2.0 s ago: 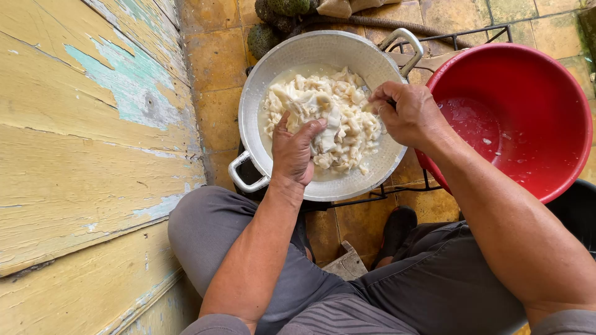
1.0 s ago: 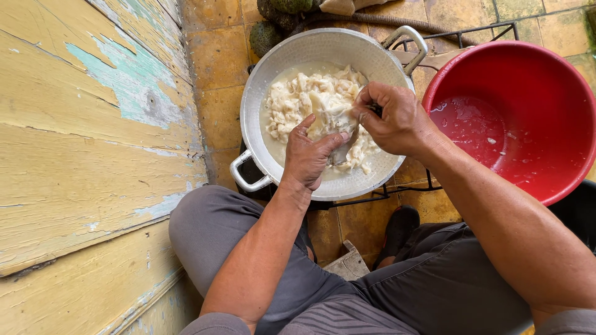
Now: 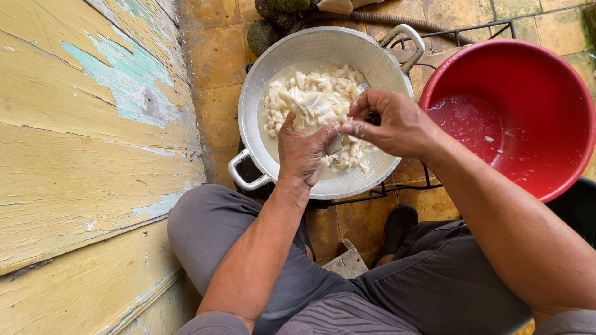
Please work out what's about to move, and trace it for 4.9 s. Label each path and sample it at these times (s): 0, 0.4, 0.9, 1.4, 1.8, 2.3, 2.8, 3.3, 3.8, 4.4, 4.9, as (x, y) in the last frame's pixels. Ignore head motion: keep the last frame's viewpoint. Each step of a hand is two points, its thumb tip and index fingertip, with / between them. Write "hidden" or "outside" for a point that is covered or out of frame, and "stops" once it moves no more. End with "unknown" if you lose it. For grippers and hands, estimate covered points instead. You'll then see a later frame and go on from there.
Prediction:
large chunk of white soursop pulp: (319, 117) (320, 116) (308, 112) (307, 114) (308, 114) (319, 115) (328, 119) (324, 116) (310, 114) (308, 111) (304, 112)
left hand: (341, 127)/(312, 106) (344, 128)/(320, 108) (326, 121)/(308, 107) (324, 121)/(305, 107) (327, 122)/(307, 108) (332, 130)/(313, 114) (338, 130)/(323, 114) (340, 133)/(321, 111) (336, 132)/(311, 112) (329, 124)/(305, 106) (320, 119)/(298, 106)
right hand: (347, 127)/(353, 122) (354, 129)/(353, 119) (366, 122)/(363, 114) (367, 122)/(370, 113) (363, 113)/(361, 112) (351, 125)/(351, 119) (353, 114)/(356, 113) (373, 95)/(371, 99) (367, 105)/(361, 110) (350, 125)/(350, 121) (343, 126)/(352, 122)

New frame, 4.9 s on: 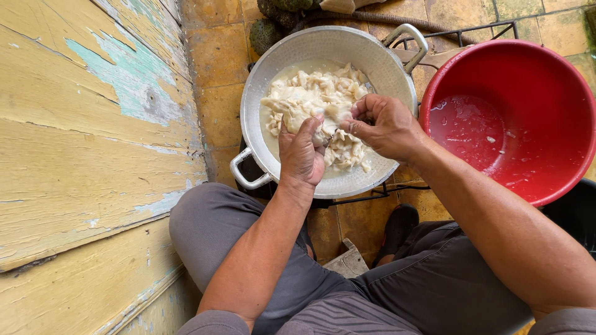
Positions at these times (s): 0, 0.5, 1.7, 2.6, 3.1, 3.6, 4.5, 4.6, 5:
large chunk of white soursop pulp: (305, 111) (303, 111) (313, 110) (326, 114) (325, 111) (327, 115) (326, 113) (331, 114) (333, 114)
left hand: (321, 117)/(299, 104) (319, 116)/(299, 103) (328, 116)/(307, 109) (321, 113)/(303, 118) (320, 117)/(315, 112) (321, 107)/(324, 107) (326, 112)/(312, 115) (329, 114)/(312, 117) (327, 113)/(323, 115)
right hand: (344, 125)/(353, 120) (355, 106)/(361, 110) (339, 128)/(345, 127) (356, 106)/(357, 110) (346, 127)/(349, 119) (351, 119)/(350, 115) (341, 121)/(344, 111) (349, 118)/(349, 111) (352, 121)/(354, 118)

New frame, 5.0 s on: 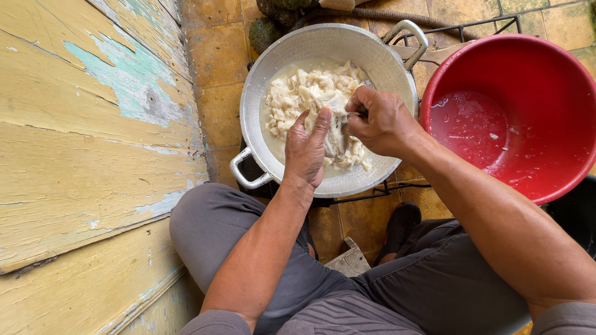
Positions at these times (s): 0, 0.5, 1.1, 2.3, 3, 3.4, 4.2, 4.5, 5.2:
large chunk of white soursop pulp: (331, 114) (320, 113) (318, 114) (326, 112) (325, 113) (329, 113) (322, 116) (326, 116) (337, 123)
left hand: (324, 112)/(321, 114) (307, 102)/(310, 104) (305, 102)/(303, 102) (316, 106)/(312, 105) (312, 104)/(307, 105) (320, 105)/(314, 104) (313, 106)/(307, 102) (318, 112)/(309, 105) (344, 124)/(339, 112)
right hand: (350, 120)/(352, 117) (367, 111)/(366, 106) (361, 97)/(353, 109) (348, 124)/(347, 126) (352, 127)/(350, 139) (352, 127)/(356, 134) (361, 121)/(366, 115) (356, 115)/(355, 113) (358, 112)/(361, 116)

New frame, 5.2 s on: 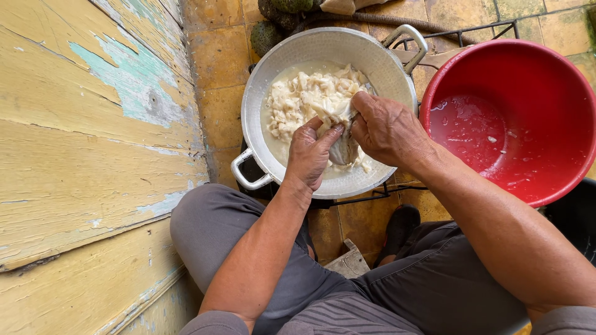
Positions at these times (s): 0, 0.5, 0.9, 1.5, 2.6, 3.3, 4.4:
large chunk of white soursop pulp: (339, 126) (338, 125) (340, 126) (332, 123) (331, 123) (323, 121) (333, 125)
left hand: (346, 126)/(341, 115) (334, 123)/(329, 113) (333, 121)/(326, 115) (321, 119)/(316, 112) (325, 115)/(313, 115) (314, 110)/(310, 108) (329, 126)/(322, 112)
right hand: (360, 115)/(363, 118) (366, 115)/(359, 123) (366, 113)/(359, 126) (372, 117)/(364, 117) (350, 127)/(348, 124) (354, 116)/(352, 119) (349, 127)/(348, 114)

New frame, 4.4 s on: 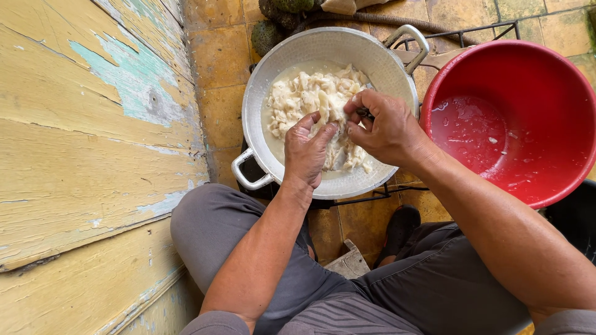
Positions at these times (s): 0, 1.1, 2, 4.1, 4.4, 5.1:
large chunk of white soursop pulp: (334, 125) (314, 115) (315, 118) (323, 126) (334, 129) (333, 129)
left hand: (331, 125)/(324, 112) (304, 110)/(300, 101) (304, 111)/(297, 105) (318, 121)/(312, 112) (328, 121)/(326, 110) (334, 121)/(331, 116)
right hand: (351, 126)/(350, 113) (368, 116)/(366, 113) (357, 110)/(356, 113) unknown

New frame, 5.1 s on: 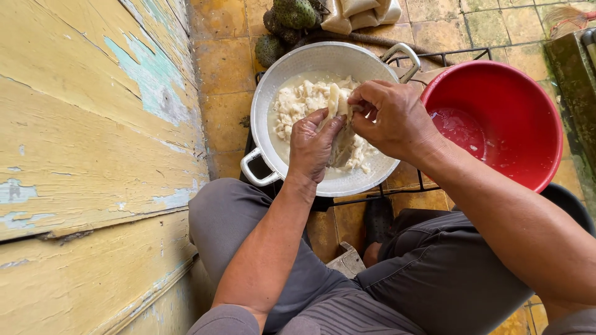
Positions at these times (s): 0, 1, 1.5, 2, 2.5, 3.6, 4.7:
large chunk of white soursop pulp: (342, 125) (339, 126) (332, 124) (310, 124) (309, 124) (350, 134) (358, 139)
left hand: (343, 117)/(340, 113) (335, 122)/(334, 116) (327, 119)/(325, 112) (300, 111)/(297, 105) (301, 110)/(297, 106) (358, 122)/(356, 127) (355, 117)/(362, 129)
right hand: (353, 114)/(355, 108) (358, 114)/(356, 107) (369, 105)/(366, 102) (366, 145)/(366, 147) (361, 147)/(363, 145) (365, 119)/(361, 115) (371, 122)/(370, 111)

